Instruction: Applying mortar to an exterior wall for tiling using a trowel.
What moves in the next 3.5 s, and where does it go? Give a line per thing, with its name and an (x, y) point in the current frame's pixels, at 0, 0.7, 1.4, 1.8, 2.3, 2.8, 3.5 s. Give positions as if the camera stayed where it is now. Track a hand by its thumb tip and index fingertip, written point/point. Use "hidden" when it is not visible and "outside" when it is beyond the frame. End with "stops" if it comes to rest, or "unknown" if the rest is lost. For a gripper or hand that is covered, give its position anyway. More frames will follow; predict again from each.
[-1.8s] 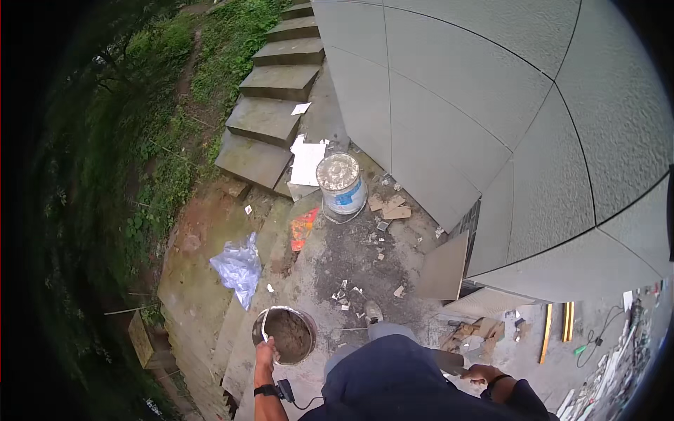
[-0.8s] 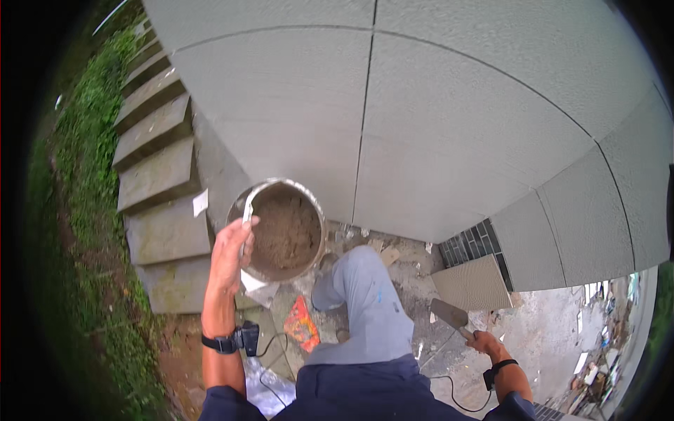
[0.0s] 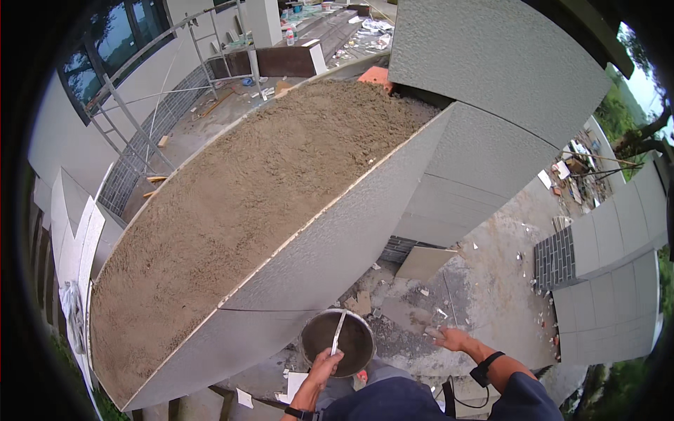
mortar bucket with white handle: (338, 343) (372, 335) (363, 329) (359, 328) (359, 325) (344, 325) (344, 343)
wooden-handled steel trowel: (415, 320) (396, 340) (363, 335) (368, 341) (399, 363) (473, 325) (379, 75)
left hand: (343, 354)/(342, 356) (392, 356)/(390, 349) (395, 358)/(393, 346) (372, 337)/(374, 334) (372, 330)/(370, 330) (364, 330)/(362, 332) (363, 347)/(361, 349)
right hand: (435, 344)/(441, 334) (411, 363)/(417, 359) (367, 359)/(367, 353) (378, 364)/(386, 357) (413, 393)/(423, 387) (507, 383)/(513, 378) (385, 71)/(377, 79)

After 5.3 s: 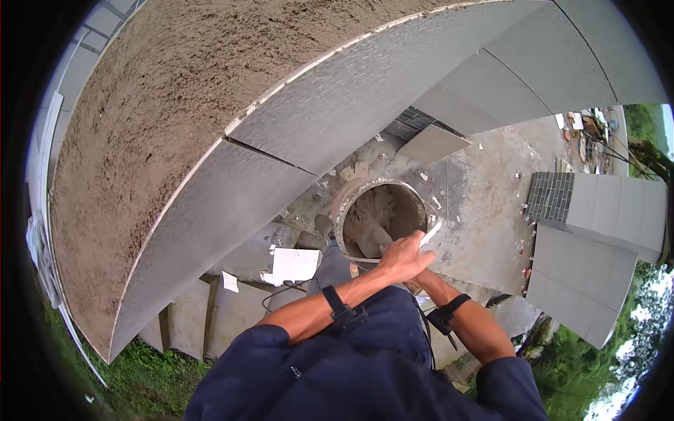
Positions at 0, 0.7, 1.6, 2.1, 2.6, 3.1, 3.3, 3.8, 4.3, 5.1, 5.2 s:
mortar bucket with white handle: (381, 220) (368, 200) (355, 210) (360, 210) (385, 199) (406, 215) (400, 216) (380, 198) (377, 198) (358, 203) (360, 202)
wooden-handled steel trowel: (377, 242) (400, 231) (598, 35) (584, 30) (462, 238) (404, 218) (390, 221) (374, 207) (469, 252) outside (591, 28)
left hand: (428, 253)/(421, 241) (387, 213)/(384, 210) (374, 212)/(367, 217) (376, 211)/(370, 216) (398, 211)/(399, 211) (442, 249)/(437, 235) (441, 256)/(438, 239) (414, 233)/(412, 214) (391, 205)/(390, 202) (380, 209)/(377, 208) (382, 207)/(379, 206)
right hand: (383, 259)/(386, 249) (412, 272)/(417, 261) (641, 90)/(623, 81) (620, 87)/(596, 66) (486, 288)/(490, 272) (409, 251)/(414, 242) (401, 252)/(405, 242) (402, 247)/(403, 232) (495, 302)/(498, 283) outside/(574, 2) (640, 80)/(615, 67)

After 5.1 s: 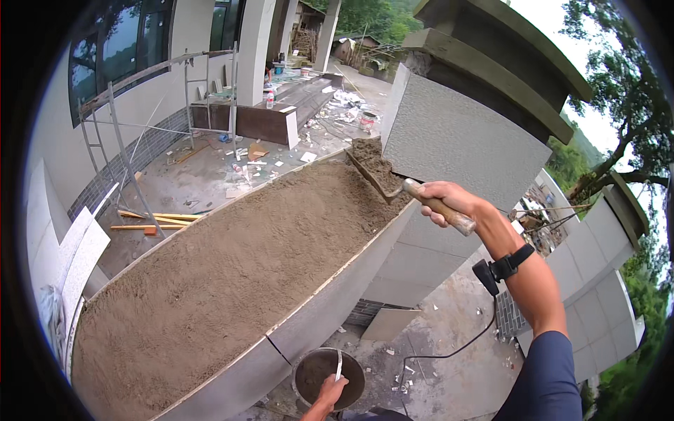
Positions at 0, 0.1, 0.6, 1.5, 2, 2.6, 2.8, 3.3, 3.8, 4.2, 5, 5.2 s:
mortar bucket with white handle: (329, 379) (329, 378) (348, 372) (360, 386) (352, 370) (344, 373) (337, 376) (335, 377) (335, 375) (330, 375) (326, 369) (336, 366)
wooden-handled steel trowel: (394, 189) (425, 221) (412, 378) (352, 403) (347, 379) (439, 351) (418, 261) (395, 210) (371, 172) (364, 162) (358, 148) (385, 151)
left hand: (346, 380)/(344, 380) (347, 379)/(345, 379) (365, 378)/(362, 375) (404, 405)/(396, 399) (379, 383)/(375, 376) (356, 373)/(357, 377) (350, 373)/(352, 378) (348, 375)/(349, 381) (348, 376)/(348, 380) (344, 378)/(344, 382) stops
right hand: (425, 191)/(421, 199) (462, 227)/(451, 228) (450, 399)/(453, 389) outside/(376, 417) (381, 410)/(380, 397) (482, 378)/(475, 365) (462, 275)/(445, 267) (426, 224)/(419, 223) (378, 173)/(372, 176) (375, 173)/(372, 174) (366, 152)/(362, 154) (377, 139)/(374, 142)

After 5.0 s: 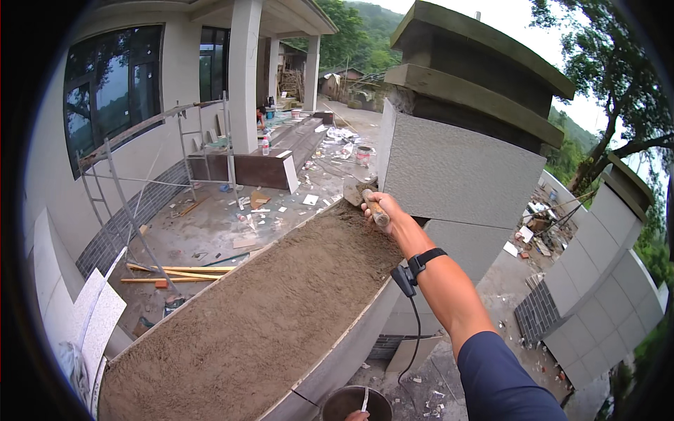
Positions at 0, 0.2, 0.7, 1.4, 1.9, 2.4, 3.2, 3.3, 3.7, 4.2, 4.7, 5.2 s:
mortar bucket with white handle: (356, 406) (365, 403) (357, 408) (348, 405) (351, 404) (347, 404) (347, 420) outside outside outside outside outside
wooden-handled steel trowel: (360, 194) (387, 192) (367, 225) (361, 194) (363, 173) (366, 176) (360, 155) (362, 160) (358, 169) (352, 182) (340, 195) (342, 196)
left hand: (367, 412)/(369, 414) (371, 413)/(371, 418) (367, 414)/(367, 417) (361, 417)/outside outside outside outside outside outside outside outside outside
right hand: (368, 196)/(365, 198) (378, 181)/(375, 184) (380, 234)/(377, 230) (369, 195)/(368, 196) (359, 177)/(361, 177) (366, 177)/(367, 180) (373, 152)/(375, 151) (374, 158)/(376, 158) (366, 173)/(366, 168) (370, 185)/(368, 179) (368, 203)/(370, 202) (379, 201)/(381, 202)

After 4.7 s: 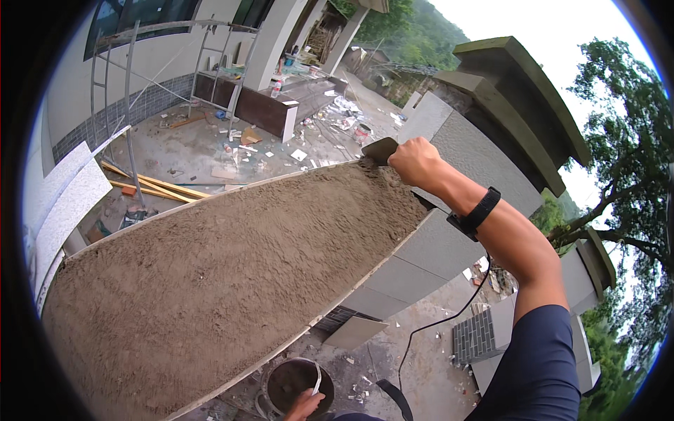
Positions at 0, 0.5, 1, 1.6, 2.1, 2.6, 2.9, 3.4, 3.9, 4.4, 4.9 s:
wooden-handled steel trowel: (384, 152) (389, 152) (386, 176) (387, 181) (412, 138) (393, 153) (401, 164) (415, 181) (406, 173) (397, 167) (403, 153)
right hand: (408, 168)/(408, 169) (421, 170)/(421, 172) (426, 192)/(418, 176) (432, 197)/(421, 180) (441, 139)/(439, 130) (406, 142)/(407, 140) (415, 154)/(416, 148) (462, 174)/(445, 172) (439, 174)/(434, 174) (428, 164)/(427, 167) (422, 145)/(420, 141)

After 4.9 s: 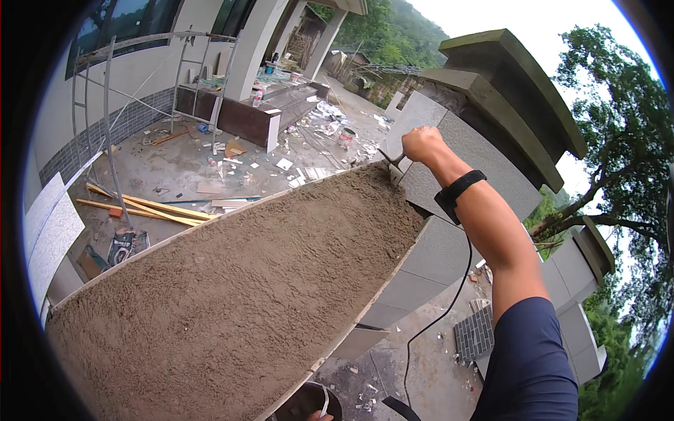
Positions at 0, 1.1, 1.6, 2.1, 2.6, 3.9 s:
wooden-handled steel trowel: (394, 161) (429, 228) (410, 186) (403, 166) (391, 162) (392, 161)
right hand: (414, 151)/(412, 147) (481, 244)/(468, 229) (454, 189)/(449, 185) (424, 158)/(434, 157) (411, 152)/(410, 147) (409, 148)/(410, 147)

